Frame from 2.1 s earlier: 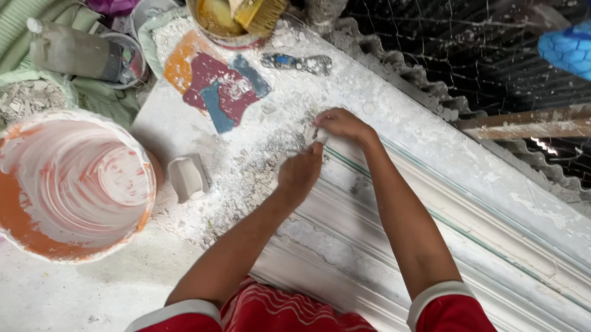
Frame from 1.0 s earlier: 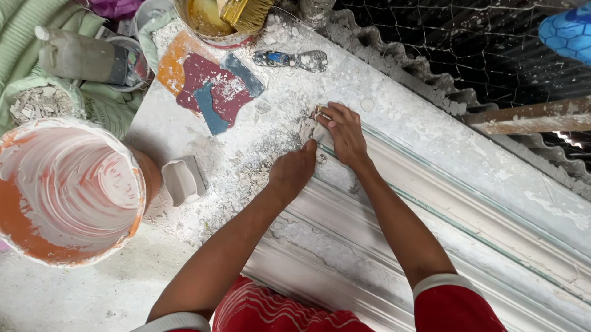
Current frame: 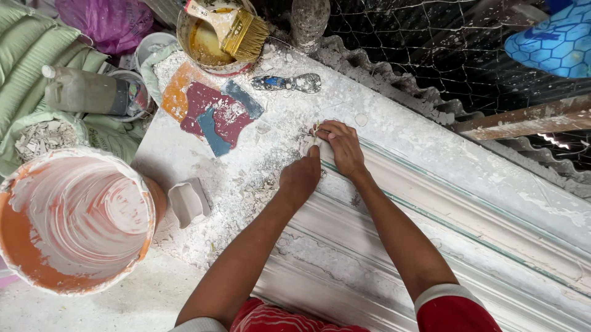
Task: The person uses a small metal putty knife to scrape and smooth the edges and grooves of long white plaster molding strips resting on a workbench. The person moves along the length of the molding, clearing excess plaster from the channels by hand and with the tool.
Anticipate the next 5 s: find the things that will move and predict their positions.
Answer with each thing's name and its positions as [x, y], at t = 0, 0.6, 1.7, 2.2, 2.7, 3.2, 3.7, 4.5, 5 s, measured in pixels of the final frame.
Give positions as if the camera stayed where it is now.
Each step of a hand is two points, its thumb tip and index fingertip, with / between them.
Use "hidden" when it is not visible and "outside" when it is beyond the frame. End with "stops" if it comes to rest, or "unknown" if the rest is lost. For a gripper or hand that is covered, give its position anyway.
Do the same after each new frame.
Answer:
small metal putty knife with purple handle: hidden hidden hidden [295, 153] [310, 148] [310, 145] [313, 146] [316, 140] [316, 139]
left hand: [309, 168]/[312, 161] [302, 170]/[307, 159] [299, 173]/[304, 158] [288, 172]/[289, 156] [298, 172]/[305, 156] [294, 164]/[303, 149] [293, 164]/[304, 152] [302, 155]/[310, 137] [304, 159]/[309, 149]
right hand: [333, 134]/[315, 134] [331, 132]/[315, 133] [330, 135]/[314, 134] [311, 139]/[312, 143] [330, 139]/[335, 145] [333, 142]/[330, 136] [333, 142]/[334, 136] [332, 138]/[336, 136] [332, 134]/[334, 132]

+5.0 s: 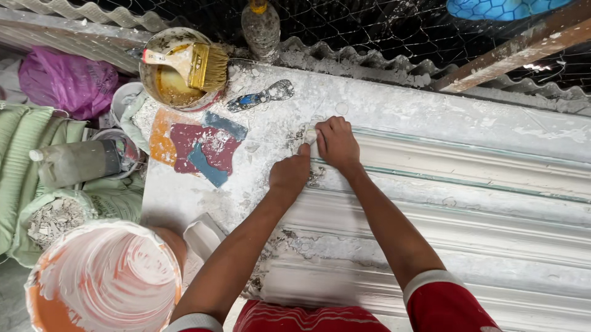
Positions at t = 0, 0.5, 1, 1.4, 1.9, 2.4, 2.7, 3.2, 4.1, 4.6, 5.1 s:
left hand: [298, 164]/[300, 153] [302, 151]/[301, 138] [296, 164]/[301, 152] [307, 154]/[307, 146] [306, 153]/[304, 141] [299, 165]/[298, 148] [297, 164]/[299, 150] [300, 158]/[304, 148] [299, 152]/[298, 141] [299, 154]/[294, 141] [298, 163]/[298, 146]
right hand: [318, 132]/[319, 130] [318, 132]/[317, 127] [316, 131]/[322, 133] [317, 131]/[323, 135] [317, 136]/[323, 137] [318, 136]/[322, 138] [320, 136]/[323, 138] [320, 131]/[322, 133] [316, 132]/[322, 134] [316, 135]/[323, 137] [321, 142]/[323, 142]

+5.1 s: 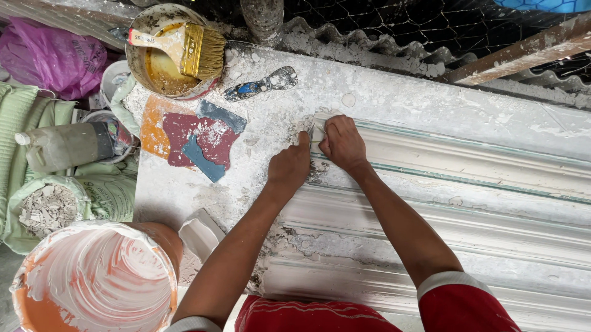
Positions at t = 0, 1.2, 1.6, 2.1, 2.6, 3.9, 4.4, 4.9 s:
small metal putty knife with purple handle: [307, 135] [306, 123] [291, 150] [397, 169] [446, 149] [381, 133] [405, 139] [372, 143]
left hand: [300, 158]/[301, 139] [308, 122]/[299, 127] [295, 139]/[281, 127] [412, 172]/[379, 161] [421, 153]/[424, 142] [357, 135]/[358, 129] [416, 154]/[384, 130] [362, 146]/[375, 134]
right hand: [325, 135]/[328, 135] [328, 135]/[333, 141] [332, 120]/[332, 126] [417, 198]/[407, 164] [469, 161]/[453, 146] [403, 140]/[387, 129] [421, 167]/[422, 144] [563, 201]/outside

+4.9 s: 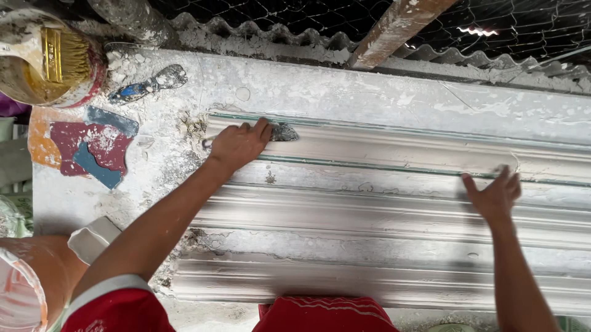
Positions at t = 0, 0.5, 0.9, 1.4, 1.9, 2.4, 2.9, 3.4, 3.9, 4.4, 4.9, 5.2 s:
small metal putty knife with purple handle: [263, 135] [320, 134] [307, 130] [385, 128] [434, 131] [434, 136] [284, 123] [347, 129] [399, 129] [482, 134] [557, 140] outside
left hand: [251, 138]/[266, 125] [314, 140]/[331, 125] [322, 133]/[321, 123] [387, 134]/[393, 133] [447, 130]/[444, 133] [440, 136]/[439, 136] [276, 134]/[294, 127] [348, 136]/[358, 124] [408, 133]/[409, 137] [498, 138]/[488, 140] [570, 149]/[570, 146] outside
right hand: [465, 178]/[508, 167] [473, 177]/[523, 174] [475, 178]/[525, 172] [476, 175]/[525, 171] [469, 172]/[517, 169] [491, 175]/[541, 162] [491, 175]/[543, 163] [492, 176]/[541, 163] [495, 173]/[544, 163] [494, 174]/[533, 164] outside outside

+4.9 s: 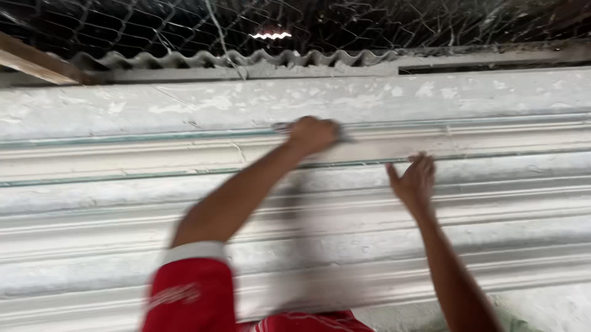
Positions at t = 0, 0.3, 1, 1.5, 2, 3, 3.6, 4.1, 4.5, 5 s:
small metal putty knife with purple handle: [313, 131] [350, 128] [399, 131] [417, 127] [421, 131] [473, 129] outside [563, 117] outside outside
left hand: [325, 137]/[330, 135] [362, 131]/[357, 133] [408, 132]/[408, 134] [426, 133]/[421, 134] [426, 136]/[434, 130] [475, 136]/[480, 128] outside [569, 117]/[573, 112] outside outside
right hand: [388, 169]/[412, 159] [405, 157]/[445, 147] [398, 162]/[432, 150] [532, 155]/[530, 148] [568, 147]/outside outside outside outside outside outside

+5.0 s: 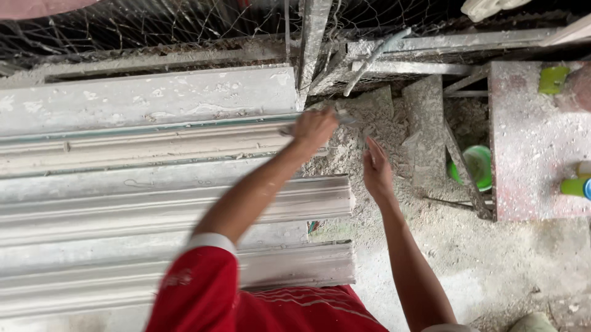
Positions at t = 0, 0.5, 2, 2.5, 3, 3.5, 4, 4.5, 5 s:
small metal putty knife with purple handle: [316, 124] [360, 170] [348, 170] [357, 159] [337, 143] [325, 139] [365, 122] [347, 139] [359, 133]
left hand: [346, 124]/[339, 125] [318, 120]/[320, 125] [262, 111]/[251, 96] stops
right hand: [367, 149]/[368, 136] [365, 189]/[364, 176] [350, 184]/[348, 172] [358, 173]/[357, 162] [340, 156]/[341, 148] [319, 155]/[328, 145] [366, 130]/[369, 129] [344, 147]/[342, 138] [360, 147]/[359, 139]

